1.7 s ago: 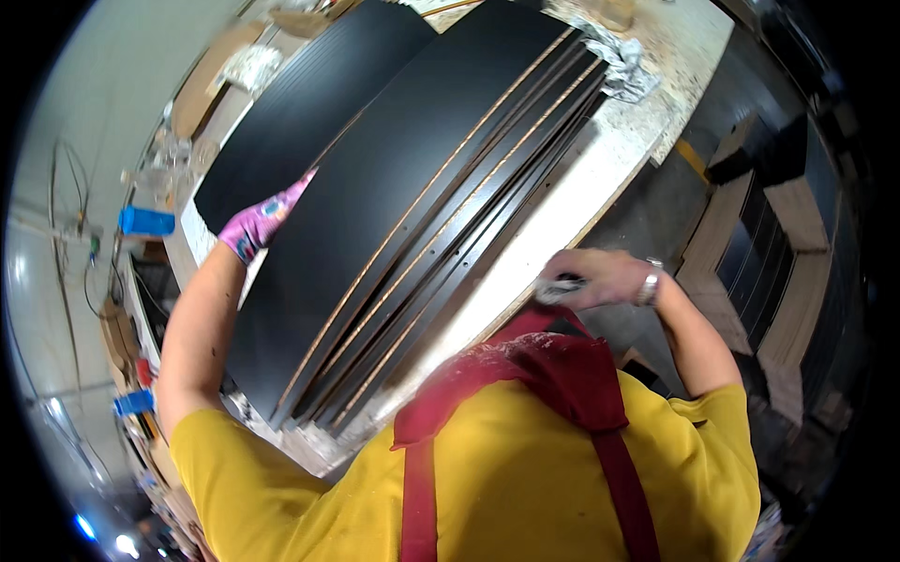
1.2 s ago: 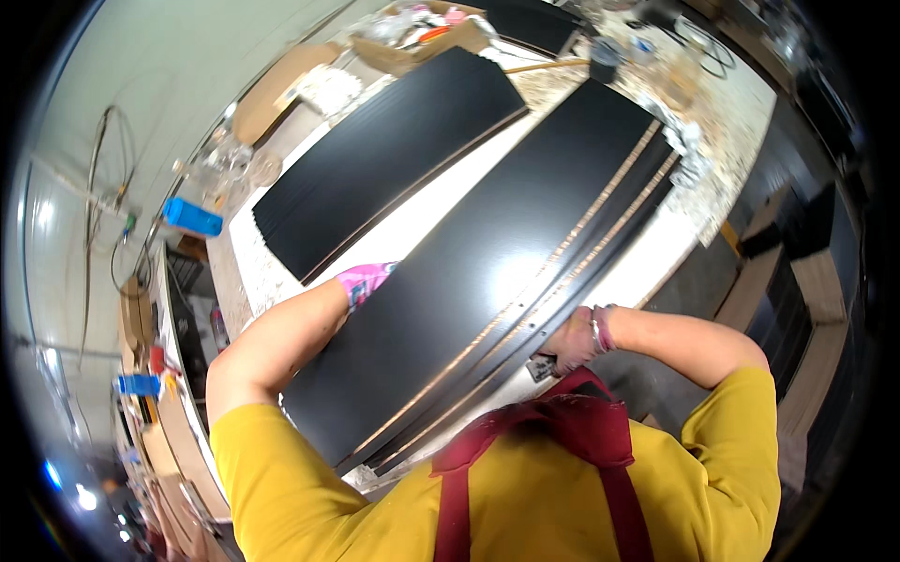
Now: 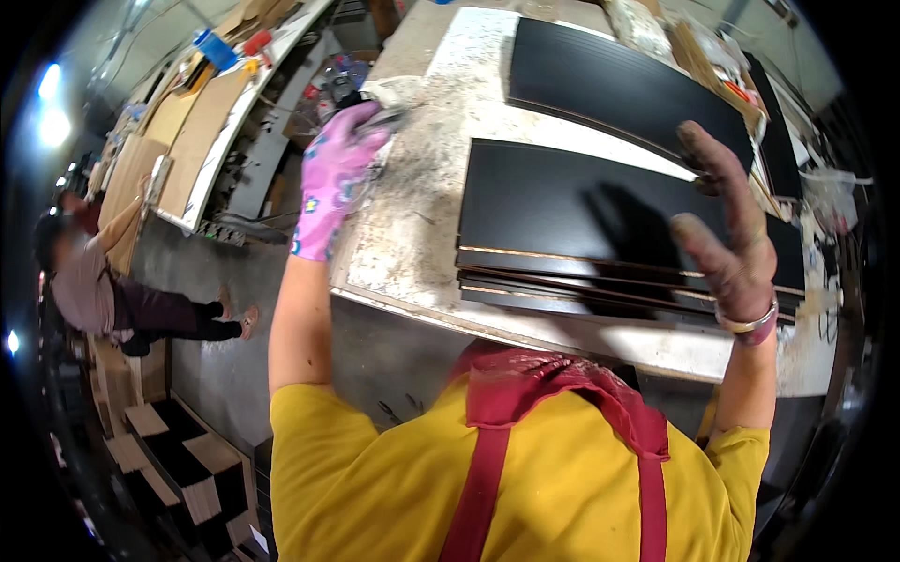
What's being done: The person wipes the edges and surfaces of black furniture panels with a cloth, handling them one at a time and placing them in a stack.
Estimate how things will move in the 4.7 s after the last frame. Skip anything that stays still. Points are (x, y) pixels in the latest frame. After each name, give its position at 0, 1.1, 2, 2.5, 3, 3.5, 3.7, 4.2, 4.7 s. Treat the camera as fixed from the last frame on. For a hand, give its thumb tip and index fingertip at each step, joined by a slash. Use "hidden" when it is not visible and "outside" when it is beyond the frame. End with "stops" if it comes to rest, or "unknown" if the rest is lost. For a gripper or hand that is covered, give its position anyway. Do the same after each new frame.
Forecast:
stained white cloth: (775, 325) (775, 325) (775, 325) (767, 312) (781, 220) (794, 255) (766, 337) (636, 294) (739, 342)
stack of long black panels: (612, 232) (625, 250) (648, 179) (630, 162) stops
long black panel: (612, 208) (626, 221) (641, 151) (651, 135) (627, 122) (637, 115) (626, 261) (630, 311) (606, 301)
left hand: (392, 144)/(381, 119) (367, 239)/(388, 244) (412, 133)/(426, 141) (405, 36)/(410, 46) (505, 54)/(473, 51) (496, 23)/(455, 7) (508, 262)/(478, 186) (460, 285)/(473, 242) (486, 300)/(494, 247)
right hand: (677, 232)/(692, 144) (752, 316)/(742, 306) (760, 252)/(752, 244) (771, 295)/(786, 293) (797, 200)/(788, 194) (815, 244)/(807, 229) (790, 316)/(784, 307) (629, 294)/(627, 282) (746, 334)/(755, 327)

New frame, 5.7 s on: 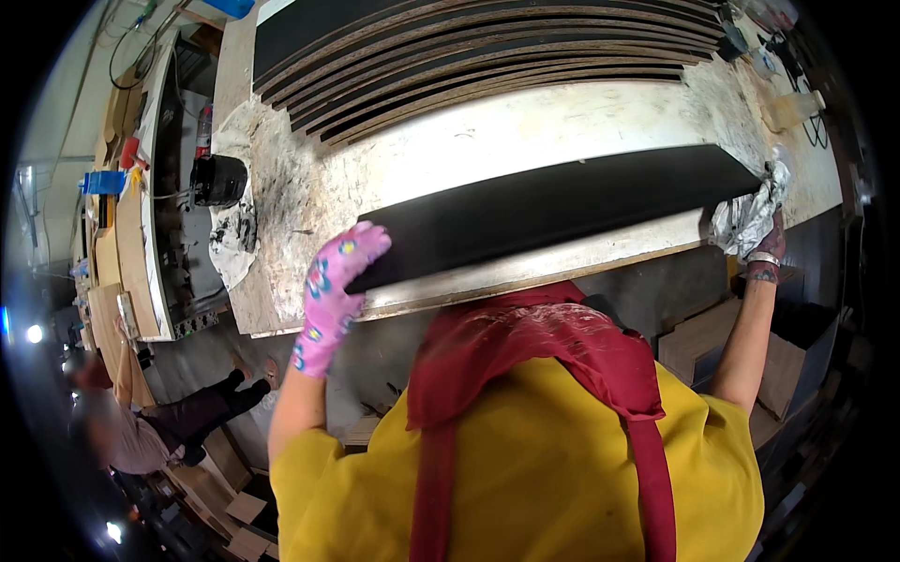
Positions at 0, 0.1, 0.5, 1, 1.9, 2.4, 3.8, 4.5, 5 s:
stained white cloth: (750, 211) (770, 214) (583, 204) (459, 206) (703, 167) (697, 15) (774, 204) (724, 136) (712, 133)
long black panel: (555, 214) (553, 218) (552, 232) (584, 221) (533, 189) (501, 247) stops
long black panel: outside outside outside outside outside outside (571, 173) (548, 175) (547, 180)
left hand: (361, 276)/(386, 238) (373, 286)/(395, 252) (389, 294)/(412, 272) (409, 290)/(428, 268) (350, 240)/(349, 238) (269, 43)/(267, 56) (396, 229)/(399, 220) (391, 222)/(391, 218) (429, 235)/(409, 199)
right hand: (779, 212)/(772, 203) (789, 209)/(782, 197) (603, 219)/(584, 201) (461, 253)/(442, 234) (725, 150)/(723, 143) outside/(699, 1) (768, 183)/(773, 173) (684, 143)/(692, 127) (679, 138)/(690, 128)

